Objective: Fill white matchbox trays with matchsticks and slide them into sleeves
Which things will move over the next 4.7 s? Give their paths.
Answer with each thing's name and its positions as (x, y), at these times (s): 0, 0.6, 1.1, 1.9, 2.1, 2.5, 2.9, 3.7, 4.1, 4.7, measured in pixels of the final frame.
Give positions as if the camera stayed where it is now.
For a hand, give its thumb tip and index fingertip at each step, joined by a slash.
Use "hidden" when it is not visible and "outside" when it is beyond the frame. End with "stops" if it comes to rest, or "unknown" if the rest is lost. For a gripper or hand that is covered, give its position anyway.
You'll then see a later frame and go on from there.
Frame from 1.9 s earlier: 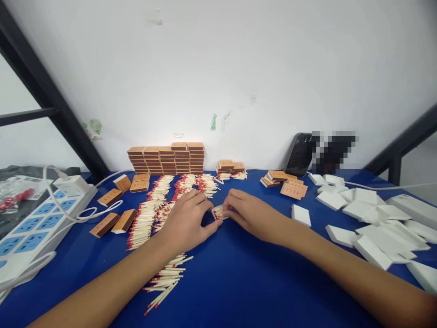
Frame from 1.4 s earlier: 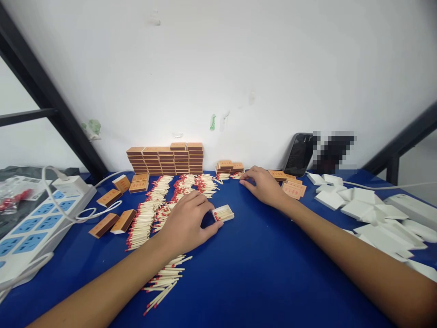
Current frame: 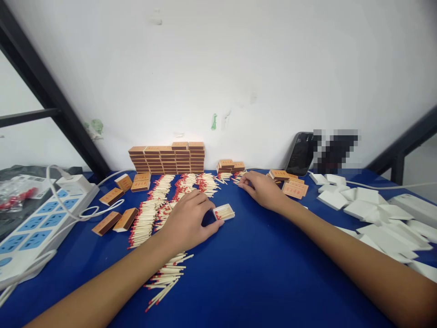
right hand: (242, 184)/(242, 187) (241, 183)/(243, 186) (241, 185)/(243, 188) (242, 182)/(242, 183) (242, 183)/(241, 183) (239, 186)/(240, 190) (235, 190)/(234, 193) (242, 186)/(243, 189) (243, 188)/(245, 192) (235, 193)/(237, 196)

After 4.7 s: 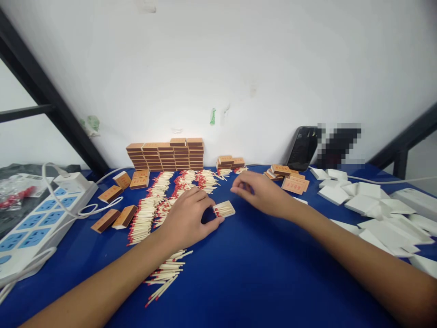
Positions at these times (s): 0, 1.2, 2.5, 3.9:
right hand: (234, 189)/(236, 192) (235, 191)/(237, 195) (243, 180)/(244, 182) (241, 178)/(238, 178)

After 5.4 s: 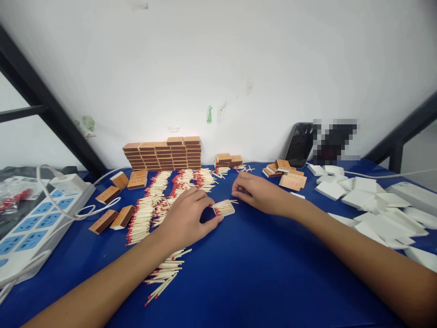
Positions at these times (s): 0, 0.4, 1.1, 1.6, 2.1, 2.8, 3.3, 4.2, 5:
red-tipped matchstick: (232, 201) (231, 202) (239, 195) (261, 183) (261, 183) (261, 185) (261, 189) stops
right hand: (234, 191)/(237, 196) (233, 200)/(236, 203) (239, 196)/(243, 195) (254, 173)/(256, 176) (263, 178)/(262, 182) (261, 183)/(265, 185) (258, 186)/(259, 188) (265, 171)/(269, 173) (260, 190)/(265, 190)

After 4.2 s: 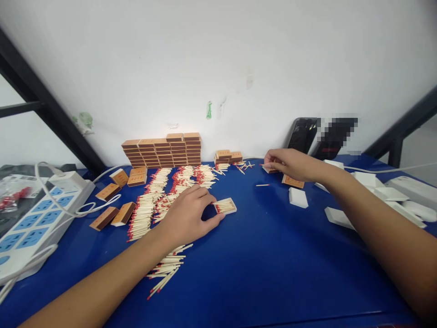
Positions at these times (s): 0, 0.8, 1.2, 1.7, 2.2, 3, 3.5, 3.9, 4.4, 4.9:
red-tipped matchstick: (262, 185) (260, 186) (262, 185) (262, 185) (262, 185) (262, 186) (227, 203) hidden hidden hidden
red-tipped matchstick: hidden hidden hidden hidden hidden hidden hidden (242, 171) (240, 176) (226, 204)
right hand: (265, 167)/(269, 169) (260, 186)/(265, 186) (258, 180)/(258, 175) (264, 177)/(263, 175) (263, 184)/(266, 185) (262, 188)/(267, 187) (231, 201)/(231, 202) (247, 168)/(250, 170) (245, 174)/(248, 179) (233, 201)/(234, 205)

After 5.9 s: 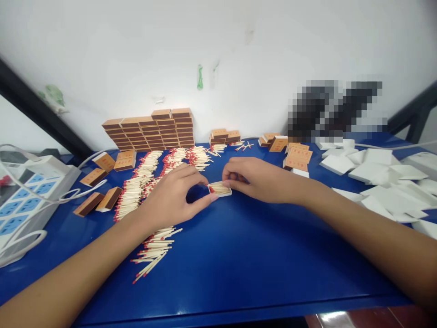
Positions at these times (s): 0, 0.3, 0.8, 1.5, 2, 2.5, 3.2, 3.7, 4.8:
red-tipped matchstick: hidden hidden hidden hidden (249, 142) (246, 149) (215, 174) (214, 185) hidden
left hand: (214, 193)/(209, 188) (212, 192)/(209, 193) (213, 190)/(203, 197) (209, 193)/(208, 192) (212, 198)/(210, 189) (211, 200)/(210, 192) (212, 195)/(208, 188) (212, 196)/(206, 188) (214, 199)/(210, 189)
right hand: (226, 181)/(228, 185) (229, 180)/(224, 181) (216, 195)/(218, 188) (220, 192)/(218, 195) (251, 143)/(250, 143) (255, 148)/(255, 152) (221, 174)/(224, 180) (221, 181)/(222, 185) (246, 148)/(241, 146)

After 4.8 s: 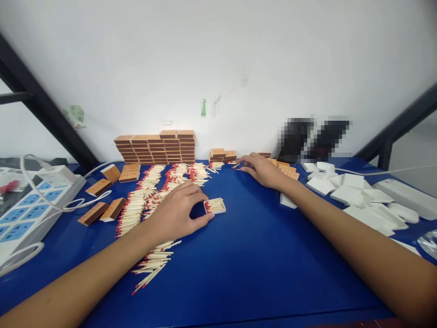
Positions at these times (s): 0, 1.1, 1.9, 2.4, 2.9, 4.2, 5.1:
red-tipped matchstick: (238, 166) (241, 173) (214, 199) hidden hidden hidden hidden
red-tipped matchstick: (241, 169) (241, 169) (241, 169) (238, 172) (238, 172) (213, 203) hidden
right hand: (242, 167)/(238, 165) (246, 172)/(247, 174) (220, 199)/(223, 203) (240, 172)/(239, 171) (239, 169)/(237, 167) (216, 200)/(220, 201) (219, 197)/(219, 201)

